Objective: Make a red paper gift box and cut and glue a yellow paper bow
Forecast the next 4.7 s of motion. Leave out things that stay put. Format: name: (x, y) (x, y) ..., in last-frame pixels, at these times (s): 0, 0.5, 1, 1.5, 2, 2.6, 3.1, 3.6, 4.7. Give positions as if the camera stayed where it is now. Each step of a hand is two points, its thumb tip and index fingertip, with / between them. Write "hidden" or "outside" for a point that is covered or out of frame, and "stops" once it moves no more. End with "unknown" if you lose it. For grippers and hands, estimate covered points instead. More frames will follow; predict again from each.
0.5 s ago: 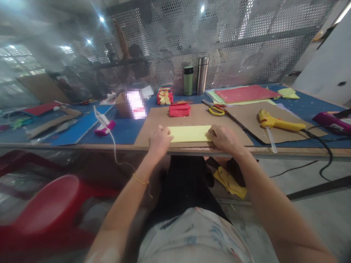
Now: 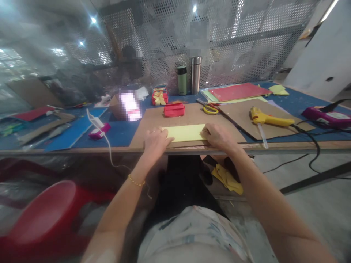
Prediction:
left hand: (172, 138)/(166, 139) (171, 138)/(171, 137) (175, 140)/(181, 137) (173, 139)/(182, 135) (175, 139)/(183, 134) (171, 148)/(179, 140) (151, 150)/(159, 141) (180, 152)/(182, 138) (170, 138)/(172, 135)
right hand: (204, 132)/(204, 135) (204, 132)/(203, 134) (188, 144)/(185, 137) (198, 151)/(201, 147) (188, 153)/(188, 138) (197, 152)/(195, 140) (196, 152)/(193, 140) (196, 150)/(193, 141) (195, 151)/(196, 149)

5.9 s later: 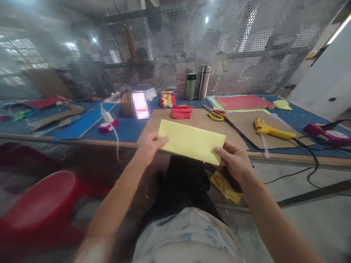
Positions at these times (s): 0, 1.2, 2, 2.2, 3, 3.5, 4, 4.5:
folded yellow paper: (191, 142) (193, 157) (196, 151) (195, 151) (194, 156) (196, 157) stops
left hand: (171, 139)/(171, 136) (168, 150)/(169, 148) (172, 147)/(174, 140) (175, 150)/(175, 138) (174, 151)/(172, 147) (167, 150)/(171, 151) (180, 147)/(165, 150) (177, 154)/(181, 154)
right hand: (213, 148)/(210, 145) (216, 159)/(218, 156) (218, 154)/(215, 149) (218, 155)/(216, 151) (219, 157)/(218, 155) (222, 158)/(219, 157) (220, 159)/(217, 159) (224, 160)/(215, 159)

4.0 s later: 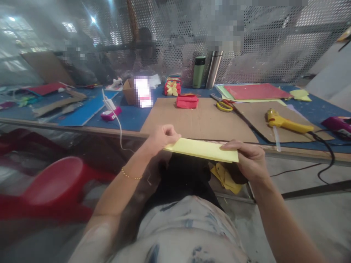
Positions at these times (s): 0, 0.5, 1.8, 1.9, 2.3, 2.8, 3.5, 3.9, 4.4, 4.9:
folded yellow paper: (201, 149) (200, 150) (196, 142) (196, 142) (195, 136) (190, 138) (189, 141) (189, 143) (190, 143) (194, 143)
left hand: (184, 137)/(169, 139) (181, 144)/(185, 145) (181, 139)/(181, 139) (182, 138)/(182, 139) (183, 134)/(182, 134) (193, 134)/(187, 140) (196, 134)/(190, 139) (195, 135)/(192, 140) (196, 140)/(193, 142) (195, 139)/(191, 142)
right hand: (226, 150)/(223, 150) (231, 151)/(221, 151) (223, 142)/(220, 142) (226, 142)/(219, 142) (218, 132)/(218, 132) (208, 130)/(206, 121) (198, 135)/(196, 139) (197, 134)/(200, 145) (197, 143)/(201, 153) (203, 140)/(207, 154)

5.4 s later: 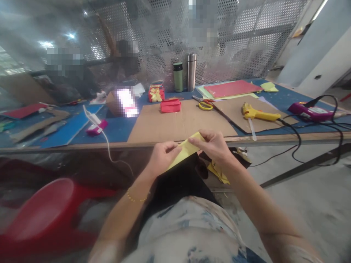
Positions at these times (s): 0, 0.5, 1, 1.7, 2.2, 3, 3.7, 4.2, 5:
folded yellow paper: (184, 151) (180, 156) (184, 153) (186, 152) (180, 157) (179, 166) (175, 147) (166, 170) (181, 170)
left hand: (183, 148)/(182, 152) (183, 151)/(182, 157) (187, 154)/(176, 159) (183, 166)/(182, 165) (181, 163)/(178, 167) (181, 161)/(172, 167) (149, 143)/(149, 139) (163, 149)/(167, 149) (172, 122)/(173, 128)
right hand: (186, 139)/(194, 146) (186, 143)/(192, 148) (191, 138)/(195, 141) (194, 137)/(198, 141) (188, 141)/(193, 147) (178, 160)/(184, 163) (184, 153)/(186, 158) (176, 175)/(176, 181) (189, 175)/(187, 182)

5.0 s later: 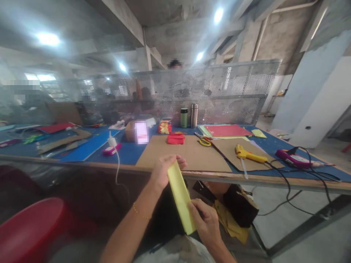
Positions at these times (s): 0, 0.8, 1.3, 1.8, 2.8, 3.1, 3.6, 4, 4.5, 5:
folded yellow paper: (182, 197) (189, 189) (193, 204) (191, 204) (188, 212) (187, 203) stops
left hand: (178, 153)/(178, 158) (192, 183)/(191, 191) (199, 199)/(195, 208) (194, 200)/(190, 208) (192, 209)/(184, 215) (191, 199)/(187, 207) (189, 198)/(187, 206) (190, 198)/(182, 206) (190, 200)/(185, 208) (195, 203)/(189, 210)
right hand: (189, 205)/(186, 214) (194, 200)/(189, 207) (198, 184)/(197, 190) (197, 182)/(203, 195) (197, 180)/(199, 188) (192, 184)/(190, 188) (187, 188)/(187, 192) (188, 188)/(189, 189) (186, 188)/(188, 190) (195, 174)/(195, 179)

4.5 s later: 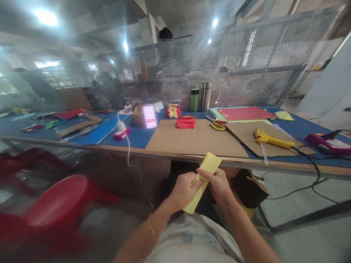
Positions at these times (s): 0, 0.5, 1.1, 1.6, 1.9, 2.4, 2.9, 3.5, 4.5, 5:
folded yellow paper: (202, 183) (200, 184) (196, 174) (196, 172) (196, 172) (192, 167) (189, 165) (185, 161) (189, 175) (190, 185)
left hand: (200, 181)/(194, 188) (205, 184)/(198, 189) (203, 173)/(199, 177) (201, 168)/(198, 174) (200, 167)/(198, 173) (195, 163)/(194, 168) (192, 162)/(189, 169) (187, 158)/(184, 165) (194, 159)/(190, 161) (189, 145)/(185, 149)
right hand: (196, 170)/(198, 171) (206, 156)/(206, 161) (200, 161)/(207, 177) (197, 166)/(205, 182) (196, 169)/(204, 185) (193, 174)/(201, 188) (190, 178)/(199, 193) (189, 183)/(195, 200) (190, 180)/(202, 193) (192, 190)/(205, 204)

